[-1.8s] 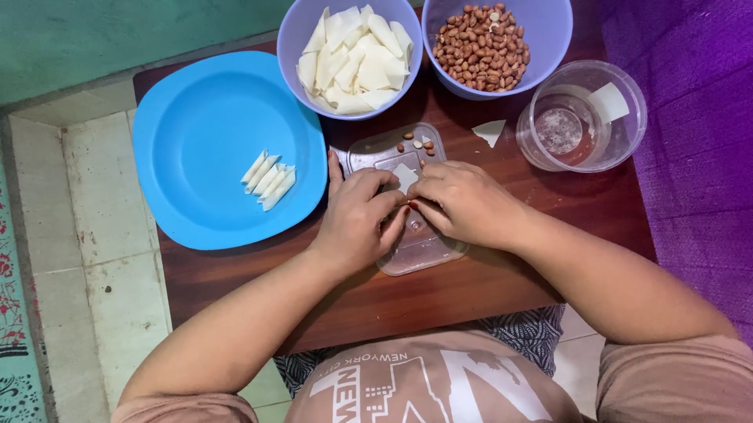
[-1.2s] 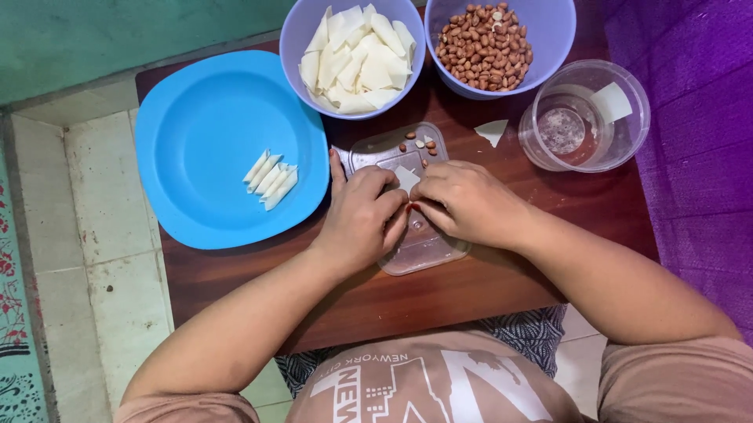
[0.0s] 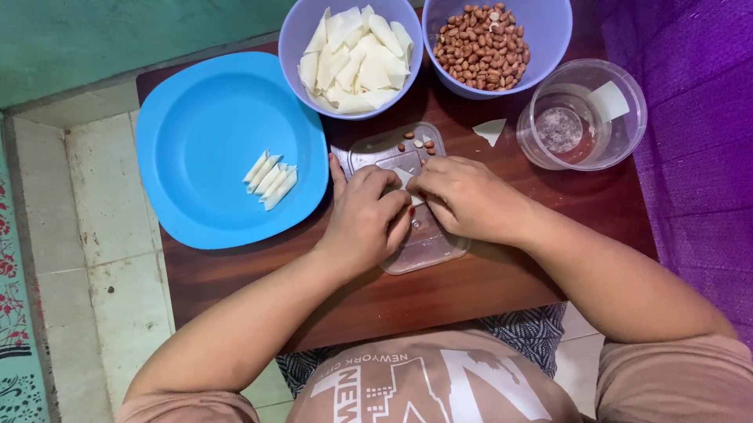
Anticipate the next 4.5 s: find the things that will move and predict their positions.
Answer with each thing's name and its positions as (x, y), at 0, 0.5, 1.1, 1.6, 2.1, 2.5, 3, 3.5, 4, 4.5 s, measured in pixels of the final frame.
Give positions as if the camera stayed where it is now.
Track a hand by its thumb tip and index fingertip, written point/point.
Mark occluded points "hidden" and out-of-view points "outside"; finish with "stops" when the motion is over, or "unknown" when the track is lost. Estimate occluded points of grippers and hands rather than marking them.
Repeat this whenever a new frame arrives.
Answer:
right hand: (430, 193)/(423, 192) (424, 203)/(419, 193) (422, 196)/(421, 192) (425, 198)/(417, 191) (422, 199)/(421, 192) (430, 215)/(432, 195) (424, 214)/(434, 208) (422, 210)/(435, 207) stops

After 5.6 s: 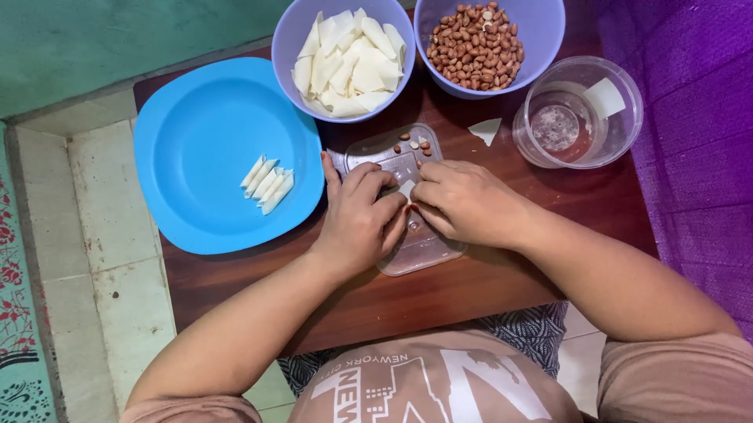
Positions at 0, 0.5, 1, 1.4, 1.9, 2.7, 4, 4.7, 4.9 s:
right hand: (417, 202)/(429, 200) (416, 201)/(420, 197) (415, 198)/(421, 192) (419, 198)/(423, 192) (423, 217)/(428, 187) (422, 214)/(419, 194) (418, 197)/(420, 194) (410, 200)/(421, 194) (416, 202)/(422, 200)

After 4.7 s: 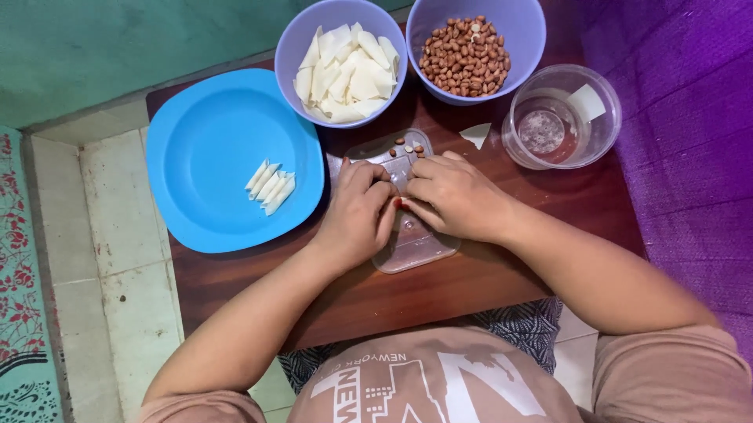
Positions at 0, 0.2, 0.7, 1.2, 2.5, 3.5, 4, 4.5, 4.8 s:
white pastry wrapper: (399, 197) (396, 199) (386, 203) (379, 180) (387, 173) (384, 185) (392, 194) (251, 148) (260, 149)
left hand: (399, 199)/(393, 199) (394, 200)/(398, 199) (403, 219)/(398, 197) (383, 188)/(379, 176) (394, 188)/(385, 163) (387, 194)/(374, 189) (389, 204)/(388, 197) (245, 165)/(243, 160) (249, 162)/(250, 158)
right hand: (405, 201)/(415, 196) (410, 202)/(417, 200) (406, 210)/(406, 218) (396, 206)/(395, 169) (397, 180)/(393, 177) (395, 199)/(389, 167) (398, 194)/(394, 193) (392, 181)/(391, 172) (386, 183)/(385, 179)

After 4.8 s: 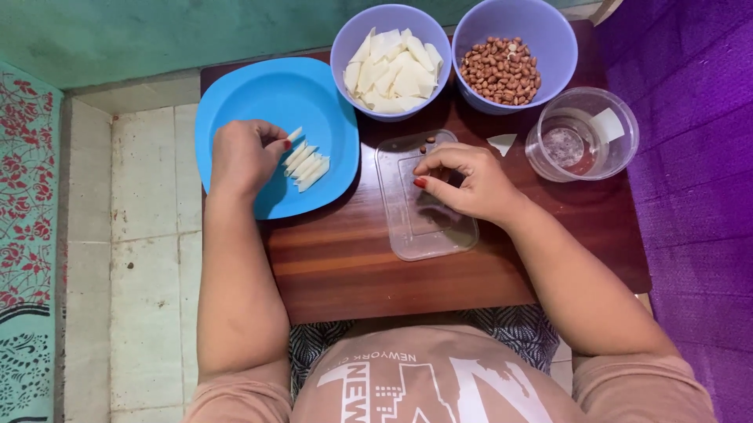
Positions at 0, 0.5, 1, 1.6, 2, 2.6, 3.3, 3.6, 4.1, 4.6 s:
left hand: (280, 147)/(282, 144) (282, 142)/(287, 146) (283, 150)/(288, 148) (288, 151)/(289, 153) (289, 148)/(289, 150) (283, 141)/(283, 159) (291, 148)/(293, 146) (288, 147)/(293, 148) (287, 150)/(295, 150) (283, 145)/(290, 141)

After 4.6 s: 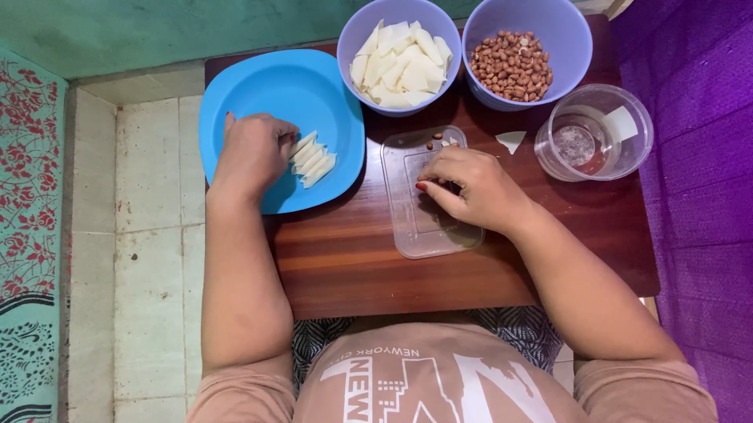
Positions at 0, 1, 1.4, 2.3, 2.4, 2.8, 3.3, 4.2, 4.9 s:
white pastry wrapper: hidden hidden hidden hidden hidden (375, 70) (419, 154) (424, 198) (427, 190)
left hand: (288, 139)/(294, 134) (301, 157)/(296, 157) (273, 144)/(285, 138) (363, 93)/(359, 79) (362, 90)/(357, 72) (364, 75)/(366, 76) (395, 165)/(414, 140) (424, 208)/(402, 211) (434, 241)/(415, 220)
right hand: (423, 184)/(422, 183) (420, 183)/(424, 183) (420, 185)/(423, 185) (434, 188)/(433, 182) (437, 186)/(435, 181) (444, 183)/(441, 177) (447, 178)/(446, 129) (438, 191)/(431, 182) (463, 175)/(448, 159)

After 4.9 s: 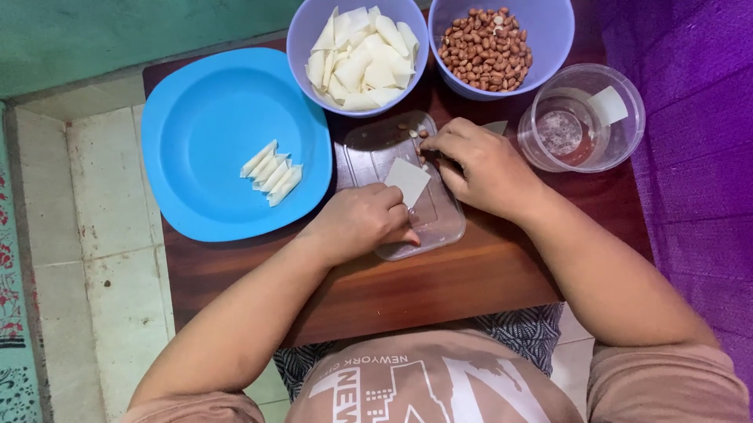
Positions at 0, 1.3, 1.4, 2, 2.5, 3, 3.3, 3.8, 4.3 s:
white pastry wrapper: (407, 182) (416, 196) (416, 196) (410, 185) stops
left hand: (419, 237)/(398, 215) (426, 245)/(409, 212) (426, 245)/(410, 208) (407, 222)/(404, 205) (406, 216)/(402, 209) (407, 213)/(405, 204) stops
right hand: (444, 163)/(427, 147) (445, 145)/(441, 140) (445, 145)/(441, 142) (426, 213)/(424, 211) (418, 210)/(422, 209) (416, 211)/(422, 210) (418, 217)/(421, 211) (420, 209)/(421, 206) (420, 210)/(420, 207)

